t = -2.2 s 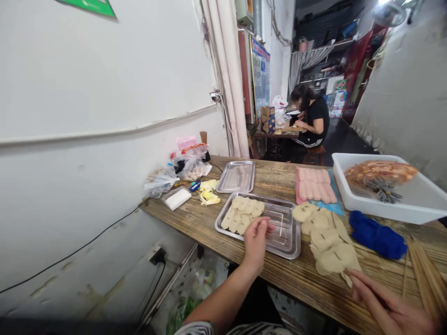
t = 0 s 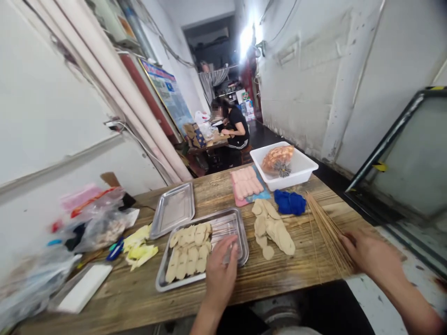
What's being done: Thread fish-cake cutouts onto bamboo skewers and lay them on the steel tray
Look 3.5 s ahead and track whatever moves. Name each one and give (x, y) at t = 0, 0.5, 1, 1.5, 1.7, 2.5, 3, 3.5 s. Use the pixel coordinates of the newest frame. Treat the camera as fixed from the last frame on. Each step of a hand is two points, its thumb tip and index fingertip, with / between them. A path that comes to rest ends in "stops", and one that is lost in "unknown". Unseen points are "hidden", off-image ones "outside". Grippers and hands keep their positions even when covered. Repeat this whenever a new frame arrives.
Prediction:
bamboo skewer: hidden hidden (346, 226) (342, 232) (338, 234) (333, 237) stops
left hand: (236, 249)/(237, 238) (274, 237)/(276, 234) (288, 233)/(288, 228) (287, 235)/(293, 234) (285, 238)/(292, 233) (284, 244)/(287, 231) (284, 245)/(285, 229) (285, 240)/(284, 235)
right hand: (343, 234)/(345, 238) (339, 232)/(349, 239) (355, 238)/(356, 243) (358, 249)/(351, 239) (354, 252)/(348, 243) (348, 255)/(342, 247) (346, 255)/(340, 248) (349, 262)/(341, 252)

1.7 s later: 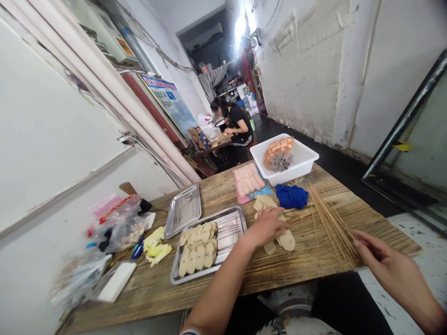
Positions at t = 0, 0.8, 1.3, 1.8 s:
left hand: (285, 233)/(292, 227) (284, 239)/(286, 225) (284, 240)/(285, 224) (282, 235)/(281, 230)
right hand: (357, 244)/(352, 234) (350, 248)/(346, 239) (348, 248)/(344, 240) (350, 255)/(343, 245)

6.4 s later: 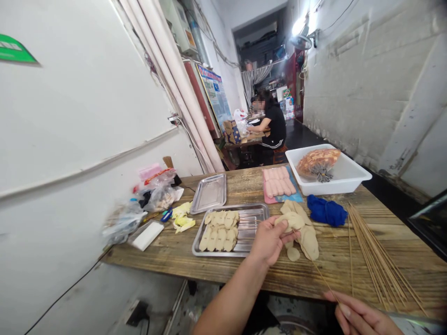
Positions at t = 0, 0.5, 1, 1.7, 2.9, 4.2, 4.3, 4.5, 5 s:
bamboo skewer: hidden hidden hidden (311, 248) (322, 249) (348, 296) (347, 295) (329, 273) (336, 244)
fish-cake cutout: (291, 221) (295, 225) (299, 225) (298, 222) (308, 221) (324, 238) (324, 238) (314, 232) (331, 236)
left hand: (289, 220)/(290, 219) (296, 225)/(299, 222) (300, 224)/(302, 221) (300, 222)/(301, 219) (300, 214)/(307, 216) (324, 232)/(323, 235) (324, 232)/(323, 235) (314, 225)/(313, 228) (312, 224)/(312, 219)

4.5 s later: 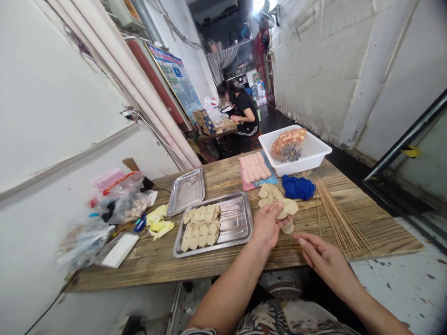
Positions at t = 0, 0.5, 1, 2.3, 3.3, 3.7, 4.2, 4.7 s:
bamboo skewer: (301, 242) (306, 215) (332, 223) (298, 246) (298, 244) stops
fish-cake cutout: (286, 208) (301, 209) (329, 216) (298, 247) (298, 247) (299, 245) stops
left hand: (285, 203)/(285, 205) (283, 202)/(284, 197) (289, 221)/(290, 209) (268, 203)/(267, 202) (273, 205)/(268, 202) (274, 204)/(267, 200) stops
right hand: (299, 238)/(292, 237) (312, 232)/(305, 227) (341, 242)/(332, 237) (313, 275)/(302, 277) (313, 274)/(302, 273) (313, 274)/(300, 271) (312, 272)/(301, 267) (310, 272)/(300, 266)

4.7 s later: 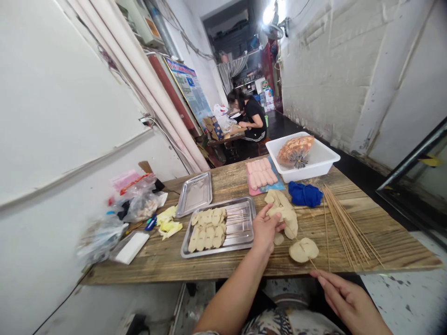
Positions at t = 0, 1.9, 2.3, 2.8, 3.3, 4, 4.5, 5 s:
bamboo skewer: (302, 248) (297, 235) stops
fish-cake cutout: (304, 250) (300, 240) (298, 236) (299, 236) (299, 236) (300, 237) (298, 233) (296, 233)
left hand: (281, 212)/(271, 204) (279, 207)/(275, 205) (276, 204)/(274, 204) (277, 204)/(276, 204) (276, 201)/(276, 204) (277, 203)/(276, 207) (274, 199)/(275, 202) (277, 200)/(279, 199)
right hand: (316, 281)/(306, 274) (314, 269)/(302, 260) (313, 265)/(302, 256) (313, 264)/(302, 254) (313, 264)/(302, 254) (313, 266)/(303, 254) (312, 262)/(301, 252) (308, 263)/(298, 253)

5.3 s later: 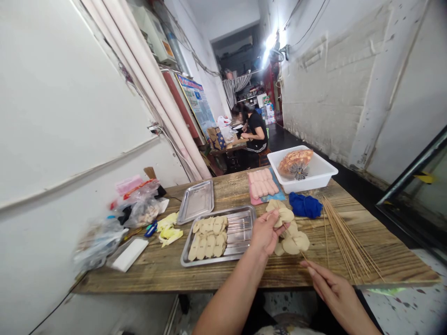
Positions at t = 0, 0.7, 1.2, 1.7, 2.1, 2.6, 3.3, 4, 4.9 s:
bamboo skewer: (296, 243) (299, 238) (297, 236) (292, 241) (291, 240) (291, 242) (290, 250) (295, 244) (296, 243)
fish-cake cutout: (295, 243) (295, 228) (291, 226) (285, 231) (286, 230) (288, 231) (290, 248) (295, 241) (296, 242)
fish-cake cutout: (282, 216) (285, 215) (285, 212) (281, 217) (279, 216) (279, 217) (280, 223) (287, 225) (287, 227)
left hand: (279, 210)/(280, 211) (282, 218)/(286, 219) (284, 221)/(288, 226) (273, 214)/(279, 210) (281, 221)/(286, 224) (285, 223)/(287, 226) (274, 213)/(278, 215) (284, 222)/(289, 221) (290, 230)/(289, 222)
right hand: (307, 272)/(298, 263) (304, 255)/(296, 247) (302, 253)/(295, 244) (295, 255)/(288, 248) (295, 254)/(288, 247) (293, 253)/(286, 249) (294, 262)/(287, 261) (298, 256)/(291, 253) (299, 256)/(292, 253)

